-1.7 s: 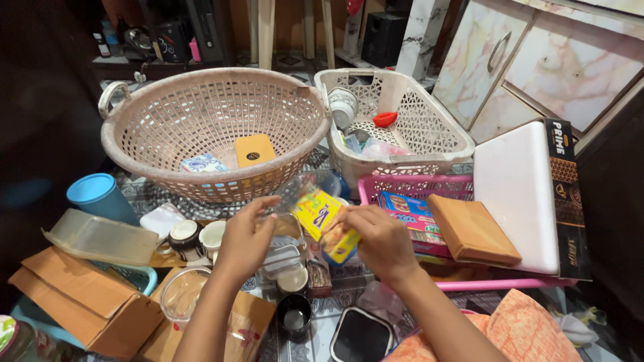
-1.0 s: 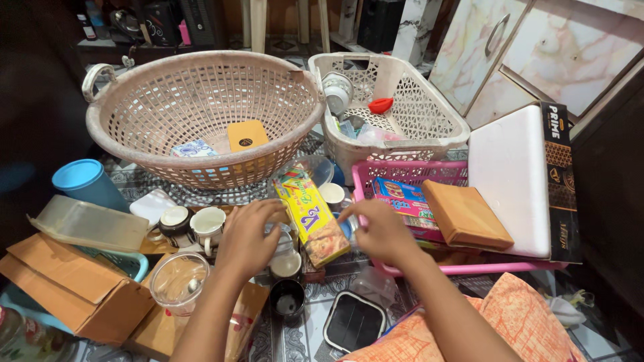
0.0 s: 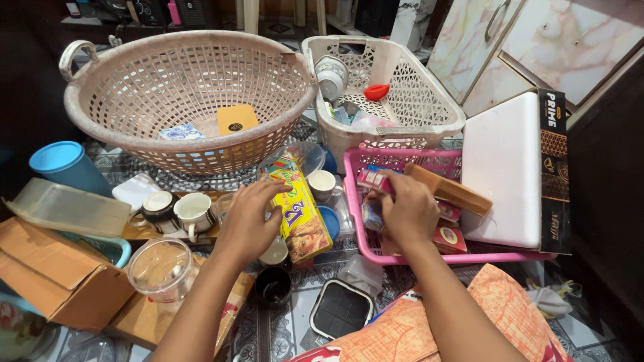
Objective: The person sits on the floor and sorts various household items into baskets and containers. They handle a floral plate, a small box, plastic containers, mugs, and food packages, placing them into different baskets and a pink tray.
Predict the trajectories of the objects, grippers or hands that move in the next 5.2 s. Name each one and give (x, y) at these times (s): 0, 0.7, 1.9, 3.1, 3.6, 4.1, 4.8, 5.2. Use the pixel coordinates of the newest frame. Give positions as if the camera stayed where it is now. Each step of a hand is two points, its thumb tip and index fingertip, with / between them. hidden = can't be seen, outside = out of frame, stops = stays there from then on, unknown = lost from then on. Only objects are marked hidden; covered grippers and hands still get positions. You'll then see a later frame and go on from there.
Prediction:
bright pink food box: (376, 182) (302, 174) (300, 205) (294, 199) (294, 188) (291, 190) stops
flat brown cardboard box: (450, 189) (450, 189) (450, 189) (458, 202) (450, 198) (412, 189) (395, 202) (409, 175)
left hand: (279, 210)/(286, 189) (284, 171)/(299, 175) (282, 224)/(258, 193) (292, 215)/(280, 176) (316, 228)/(307, 199) (313, 227)/(306, 199) (311, 228)/(306, 200) (302, 222)/(299, 190)
right hand: (381, 194)/(387, 174) (323, 208)/(305, 199) (309, 228)/(330, 191) (410, 200)/(417, 181) (400, 219)/(429, 196) (389, 207)/(394, 206) (386, 213)/(431, 212) (423, 179)/(444, 186)

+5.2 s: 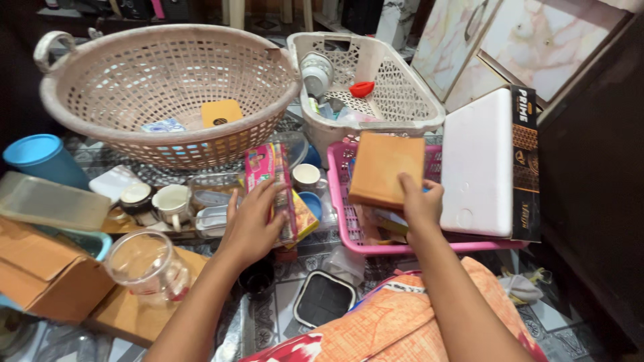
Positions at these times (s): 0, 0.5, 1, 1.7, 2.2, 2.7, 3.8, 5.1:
bright pink food box: (270, 189) (268, 227) (258, 191) (261, 196) (278, 203) stops
flat brown cardboard box: (387, 170) (262, 160) (150, 170) (181, 201) stops
red O.R. printed box: (387, 221) (387, 221) (387, 221) (387, 221) (387, 221) (387, 221) (398, 199) (306, 198)
left hand: (283, 217)/(280, 185) (239, 159)/(237, 153) (135, 176)/(137, 172) (144, 184)/(142, 173) (173, 162)/(176, 145) (302, 170)/(313, 151) (387, 191)/(361, 194) (299, 170)/(293, 156)
right hand: (401, 174)/(422, 181) (290, 171)/(303, 147) (284, 221)/(285, 197) (292, 225)/(294, 197) (335, 190)/(331, 171) (427, 181)/(428, 167) (386, 209)/(393, 187) (352, 212)/(347, 196)

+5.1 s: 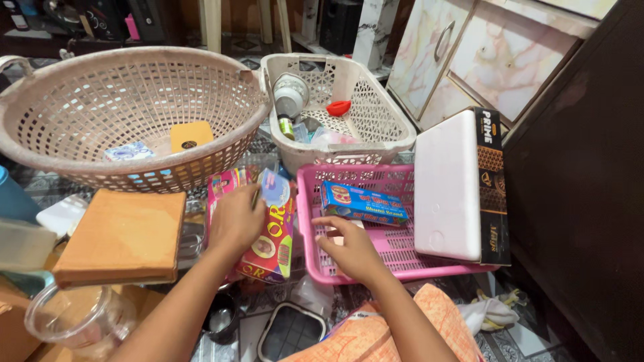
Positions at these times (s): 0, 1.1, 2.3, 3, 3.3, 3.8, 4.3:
pale peach and white box: (342, 236) (348, 247) (334, 197) (241, 226) (242, 226) (224, 223) (227, 216)
left hand: (263, 198)/(257, 184) (312, 232)/(310, 210) (295, 187)/(303, 190) (232, 214)/(213, 209) (239, 228)/(214, 204) (256, 260)/(254, 218) (256, 232)/(237, 197)
right hand: (318, 242)/(314, 224) (337, 257)/(346, 258) (357, 194)/(349, 198) (311, 239)/(310, 222) (315, 241)/(313, 223) (319, 239)/(315, 225) (253, 233)/(250, 206)

